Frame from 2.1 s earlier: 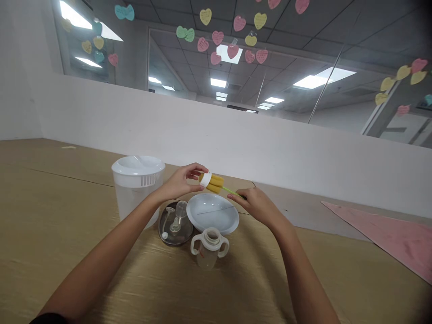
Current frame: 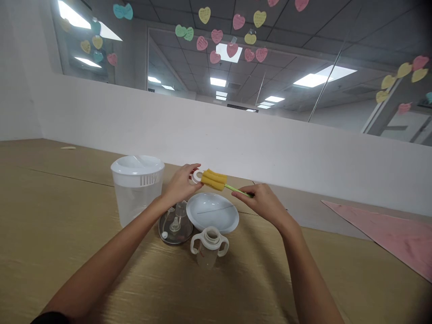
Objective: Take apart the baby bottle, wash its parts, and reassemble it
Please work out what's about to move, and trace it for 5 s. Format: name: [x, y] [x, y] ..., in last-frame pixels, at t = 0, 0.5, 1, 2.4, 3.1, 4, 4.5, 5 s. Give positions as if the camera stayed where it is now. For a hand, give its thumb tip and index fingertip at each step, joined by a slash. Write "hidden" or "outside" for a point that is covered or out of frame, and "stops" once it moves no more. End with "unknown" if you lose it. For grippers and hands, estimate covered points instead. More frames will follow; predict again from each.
yellow sponge brush with green handle: [223, 184] [227, 183] [226, 184] [236, 170] [225, 194] [215, 194] [219, 197] [215, 195]
white bottle collar ring: [196, 176] [176, 217] [173, 229] stops
clear baby bottle with white handles: [209, 248] [209, 248] [209, 248] [211, 202] [199, 191] [202, 193] stops
left hand: [202, 182]/[202, 166] [179, 221]/[177, 214] [180, 233]/[187, 216] [218, 214]/[216, 197] [206, 197]/[207, 180] [205, 197]/[208, 186] stops
right hand: [234, 191]/[243, 203] [236, 189]/[248, 203] [235, 190]/[249, 204] [247, 186]/[245, 183] [242, 202]/[240, 207] [228, 202]/[235, 215] [232, 202]/[242, 215] [229, 203]/[241, 214]

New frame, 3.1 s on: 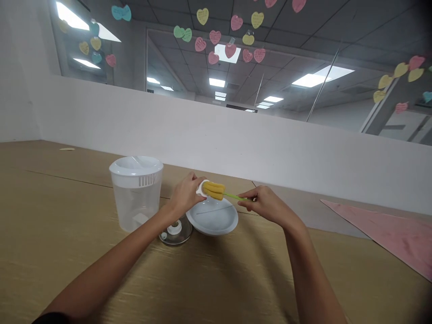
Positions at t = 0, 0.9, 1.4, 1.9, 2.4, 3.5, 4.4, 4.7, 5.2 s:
yellow sponge brush with green handle: [223, 194] [213, 194] [216, 197] [213, 195] [240, 190] [244, 223] [240, 236] stops
clear baby bottle with white handles: [198, 192] [201, 194] [201, 195] [201, 195] [194, 189] [218, 252] [210, 252] stops
thin wire straw brush: [213, 211] [213, 211] [213, 211] [213, 211] [213, 211] [213, 211] [222, 213] [221, 206] [211, 205]
left hand: [205, 197]/[206, 180] [204, 197]/[207, 186] [201, 196]/[207, 187] [203, 196]/[209, 188] [195, 189]/[201, 180] [220, 258]/[238, 219] [212, 262]/[228, 233] [212, 256]/[225, 229] [186, 204]/[184, 208]
right hand: [240, 202]/[238, 207] [227, 202]/[234, 215] [231, 202]/[241, 215] [227, 203]/[239, 214] [251, 198]/[254, 209] [243, 225]/[243, 227] [233, 205]/[238, 215] [234, 201]/[238, 209] [215, 198]/[216, 203]

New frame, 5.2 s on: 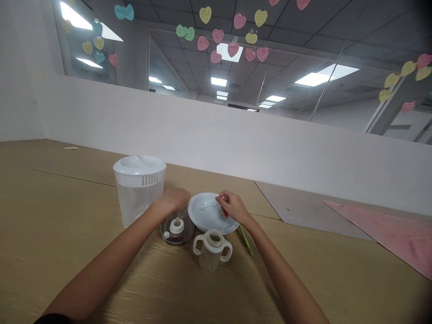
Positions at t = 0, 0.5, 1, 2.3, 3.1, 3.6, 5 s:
thin wire straw brush: [215, 205] [213, 204] [211, 205] [240, 205] [239, 199] [232, 192] [222, 191]
clear bottle straw with disc and white weight: [167, 228] [167, 228] [165, 229] [212, 196] [221, 201] [224, 202] [218, 204]
left hand: [188, 204]/[186, 207] [178, 213]/[178, 212] [185, 208]/[181, 206] [210, 196]/[215, 184] [222, 203]/[223, 200] [227, 208]/[225, 210] [224, 211]/[218, 211]
right hand: [217, 198]/[218, 203] [214, 200]/[212, 204] [217, 193]/[215, 201] [253, 204]/[240, 211] [247, 196]/[238, 204] [235, 187]/[229, 196] [237, 181]/[230, 175]

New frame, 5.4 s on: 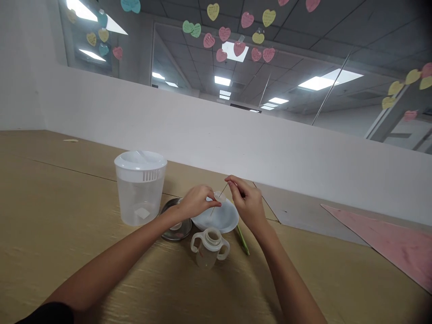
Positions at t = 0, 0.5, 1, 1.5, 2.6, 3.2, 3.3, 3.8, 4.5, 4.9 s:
white bottle collar ring: [175, 226] [175, 226] [175, 226] [175, 226] [175, 226] [175, 226] [175, 226] [175, 226] [175, 226] [175, 217]
thin wire straw brush: [221, 193] [214, 197] [224, 192] [238, 185] [227, 199] [207, 214] stops
clear bottle straw with disc and white weight: [217, 199] [216, 193] [220, 196] [219, 196] [215, 186] [225, 193] [225, 193] [225, 211] [213, 237] [212, 236]
left hand: [222, 205]/[218, 206] [221, 197]/[219, 198] [222, 200]/[218, 202] [218, 200]/[216, 201] [218, 191]/[221, 191] [227, 202]/[230, 204] [228, 204]/[230, 207] [221, 221]/[218, 226] [176, 212]/[179, 210] [176, 211]/[180, 208]
right hand: [232, 184]/[225, 181] [223, 189]/[218, 189] [234, 183]/[229, 182] [258, 176]/[252, 174] [235, 192]/[231, 193] [235, 193]/[234, 201] [234, 185]/[230, 196] [217, 211]/[226, 216] [213, 232]/[216, 222] [212, 227]/[215, 221]

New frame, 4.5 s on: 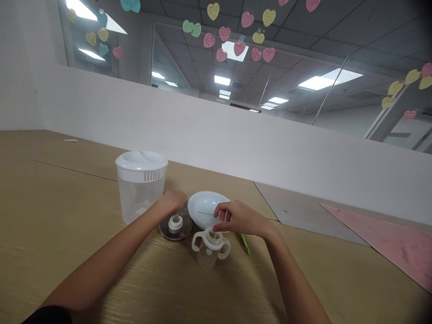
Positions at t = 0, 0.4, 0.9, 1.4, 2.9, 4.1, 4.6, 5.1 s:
white bottle collar ring: [175, 222] [177, 217] [227, 197] [232, 196] [229, 199] [231, 200] [227, 201] [233, 199]
clear silicone nipple: [175, 218] [177, 212] [195, 207] [230, 196] [224, 199] [223, 199] [225, 193] [231, 193]
left hand: [177, 211]/[180, 210] [177, 211]/[180, 208] [219, 196]/[219, 196] [222, 191]/[224, 195] [225, 204]/[218, 201] [224, 203]/[225, 198] [229, 206]/[227, 191] [203, 252]/[219, 216]
right hand: [214, 232]/[217, 222] [213, 227]/[216, 220] [213, 206]/[216, 182] [214, 204]/[219, 192] [220, 201]/[224, 195] [219, 202]/[219, 196] [215, 202]/[220, 190] [222, 199]/[225, 196]

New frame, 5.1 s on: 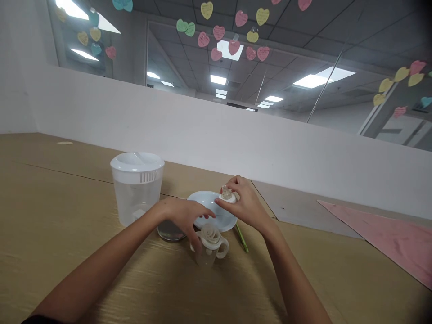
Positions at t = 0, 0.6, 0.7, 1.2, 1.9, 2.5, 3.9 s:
white bottle collar ring: [227, 198] [212, 235] stops
clear silicone nipple: [226, 192] [212, 226] [214, 225] [213, 227] [214, 226] [214, 227] [215, 230]
left hand: [200, 251]/[216, 215] [202, 251]/[208, 235] [202, 252]/[202, 234] [202, 251]/[201, 233] [203, 251]/[201, 233] [203, 252]/[196, 226] [205, 254]/[207, 241]
right hand: [218, 198]/[222, 195] [214, 241]/[206, 230] [216, 237]/[210, 229] [212, 227]/[225, 226] [214, 225]/[215, 222] [208, 217]/[225, 222] [207, 234]/[218, 230]

